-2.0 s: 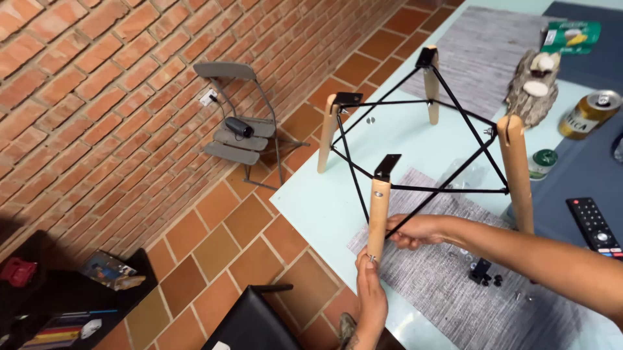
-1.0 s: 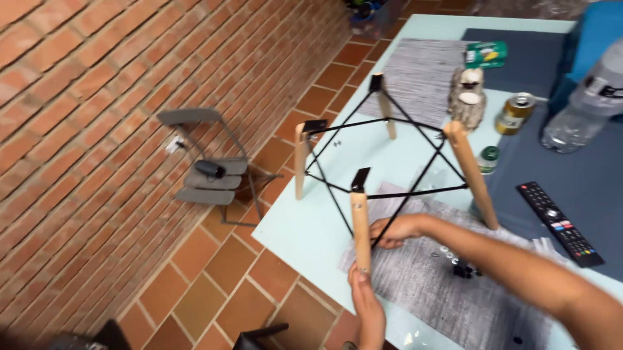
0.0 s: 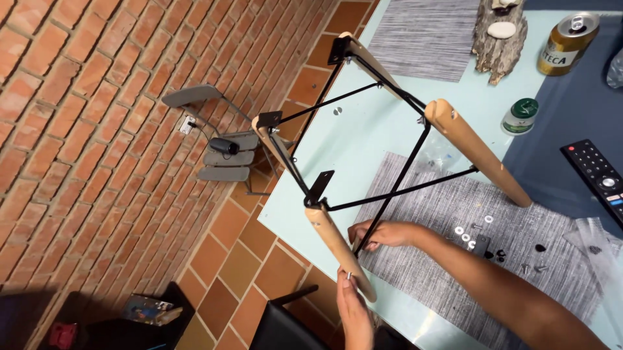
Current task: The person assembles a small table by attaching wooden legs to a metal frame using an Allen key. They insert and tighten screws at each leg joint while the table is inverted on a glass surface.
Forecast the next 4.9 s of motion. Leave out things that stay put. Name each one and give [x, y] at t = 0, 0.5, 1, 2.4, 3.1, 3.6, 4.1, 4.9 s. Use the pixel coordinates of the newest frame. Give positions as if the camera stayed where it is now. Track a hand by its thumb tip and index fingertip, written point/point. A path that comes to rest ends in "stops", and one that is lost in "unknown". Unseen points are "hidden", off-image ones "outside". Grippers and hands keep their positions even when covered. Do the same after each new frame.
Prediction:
right hand: [355, 234]/[355, 246] [350, 225]/[361, 237] [347, 235]/[363, 249] [352, 231]/[345, 243] [345, 229]/[372, 239] [347, 228]/[364, 235] [351, 225]/[357, 235] [350, 219]/[355, 232]

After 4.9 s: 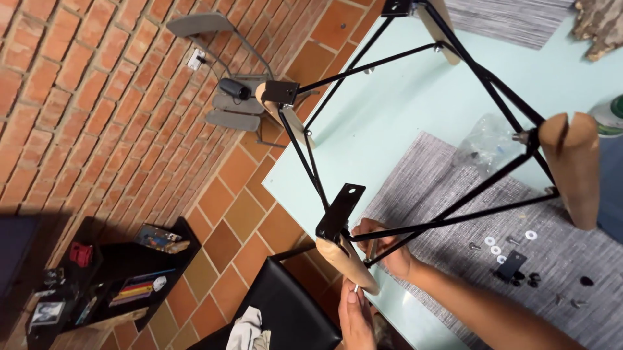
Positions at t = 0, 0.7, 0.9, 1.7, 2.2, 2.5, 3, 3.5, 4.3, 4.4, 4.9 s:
table frame with wooden legs and black metal rods: [419, 156] [412, 154] [420, 153] [407, 154] [413, 144] [416, 148] [409, 153] [419, 152] [445, 207] stops
silver Allen key: [355, 289] [352, 291] [355, 289] [351, 288] [355, 275] [354, 281] [353, 285] [363, 282] [390, 298] [401, 309] [300, 208]
small flat metal wrench: [371, 248] [365, 253] [365, 253] [361, 250] [365, 239] [367, 243] [365, 248] [375, 245] [448, 267] [456, 278] [348, 312]
left hand: [349, 290]/[363, 271] [346, 293]/[360, 271] [349, 294]/[355, 274] [345, 289]/[360, 268] [348, 280]/[348, 261] [349, 282]/[360, 257] [347, 286]/[362, 261] [356, 286]/[363, 263] [385, 303]/[395, 321] [399, 311]/[405, 327] [293, 209]/[300, 221]
right hand: [369, 231]/[372, 243] [352, 246]/[361, 252] [366, 234]/[365, 248] [359, 256]/[363, 263] [364, 225]/[358, 238] [367, 227]/[363, 241] [359, 232]/[367, 250] [371, 233]/[374, 258] [460, 268]/[448, 277] [468, 274]/[454, 283] [363, 317]/[358, 329]

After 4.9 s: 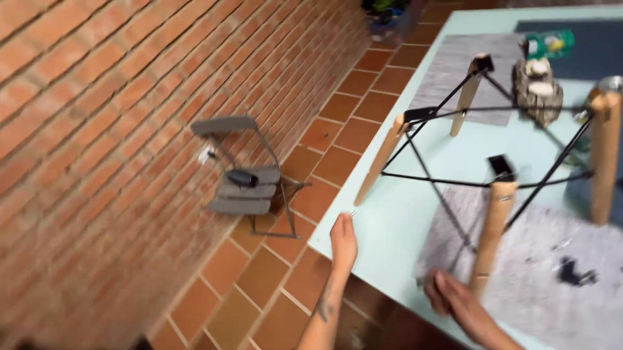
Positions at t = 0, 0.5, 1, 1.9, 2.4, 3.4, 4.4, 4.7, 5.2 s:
table frame with wooden legs and black metal rods: [492, 160] [492, 160] [433, 181] [425, 188] [420, 190] [417, 193] [413, 190] [414, 191] [410, 196]
silver Allen key: [351, 214] [345, 189] [341, 192] [345, 201] [344, 200] [334, 199] [335, 197] [332, 202] [324, 201]
small flat metal wrench: [423, 282] [384, 196] [381, 194] [382, 203] [377, 203] [372, 204] [368, 203] [369, 204] [365, 208]
left hand: [346, 215]/[352, 227] [342, 185]/[342, 197] [338, 187]/[338, 199] [341, 197]/[344, 207] [345, 202]/[335, 209] [332, 198]/[338, 195] [335, 196]/[336, 193] [326, 206]/[334, 201] [321, 203]/[322, 203]
right hand: [439, 275]/[436, 300] [395, 189]/[383, 201] [391, 188]/[383, 200] [391, 199]/[385, 207] [386, 198]/[377, 206] [383, 198]/[372, 211] [374, 198]/[370, 215] [376, 198]/[368, 214] [372, 202]/[364, 219]

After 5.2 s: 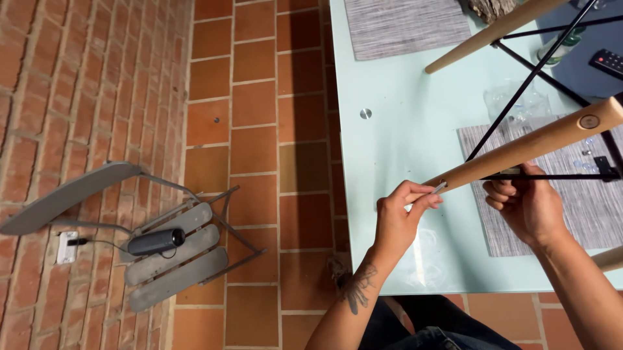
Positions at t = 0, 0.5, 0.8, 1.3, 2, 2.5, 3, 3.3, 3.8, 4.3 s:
table frame with wooden legs and black metal rods: [565, 126] [554, 127] [559, 125] [561, 123] [576, 121] [585, 99] [580, 113] [585, 112] [582, 110] [591, 113]
silver Allen key: [434, 191] [433, 188] [434, 186] [435, 184] [440, 195] [418, 185] [424, 184] [424, 186] [420, 184] [428, 188]
small flat metal wrench: [508, 172] [509, 173] [509, 172] [505, 169] [494, 170] [466, 167] [442, 169] [449, 170] [453, 169] [457, 171]
left hand: [434, 195]/[430, 195] [426, 194]/[427, 194] [431, 190]/[425, 191] [432, 188]/[431, 194] [437, 183]/[435, 179] [445, 183]/[429, 164] [439, 186]/[433, 165] [436, 184]/[434, 165] [433, 183]/[431, 170] [460, 189]/[442, 163]
right hand: [520, 158]/[517, 189] [518, 163]/[514, 187] [519, 160]/[516, 187] [517, 154]/[514, 187] [503, 156]/[507, 186] [480, 149]/[479, 174] [457, 156]/[437, 169] [460, 152]/[441, 173] [458, 153]/[457, 174] [460, 161]/[454, 170]

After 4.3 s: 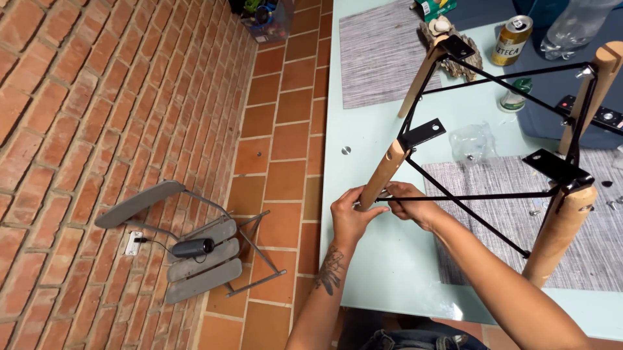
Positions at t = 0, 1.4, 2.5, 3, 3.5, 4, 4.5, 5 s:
left hand: [383, 208]/[368, 186] [379, 203]/[367, 184] [349, 206]/[354, 220] [352, 208]/[356, 208] [355, 211]/[347, 215] [358, 207]/[357, 218] [356, 214]/[350, 218] [356, 210]/[352, 216]
right hand: [388, 185]/[382, 193] [387, 195]/[380, 186] [377, 179]/[397, 197] [385, 175]/[393, 199] [381, 180]/[389, 197] [380, 175]/[379, 195] [383, 184]/[386, 204] [380, 197]/[375, 185]

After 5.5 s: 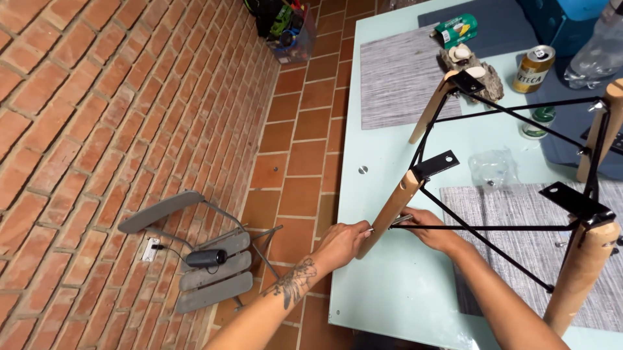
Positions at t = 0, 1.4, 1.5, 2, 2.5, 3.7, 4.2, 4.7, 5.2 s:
left hand: [366, 233]/[362, 239] [353, 218]/[368, 230] [362, 217]/[368, 237] [369, 225]/[368, 238] [371, 228]/[368, 227] [350, 224]/[364, 230] [352, 223]/[363, 227] [356, 224]/[367, 230] [358, 224]/[372, 226]
right hand: [392, 223]/[386, 218] [408, 220]/[405, 213] [407, 219]/[405, 215] [402, 216]/[412, 237] [401, 206]/[407, 226] [395, 224]/[403, 216] [401, 215]/[406, 232] [404, 219]/[414, 234] [395, 218]/[406, 231]

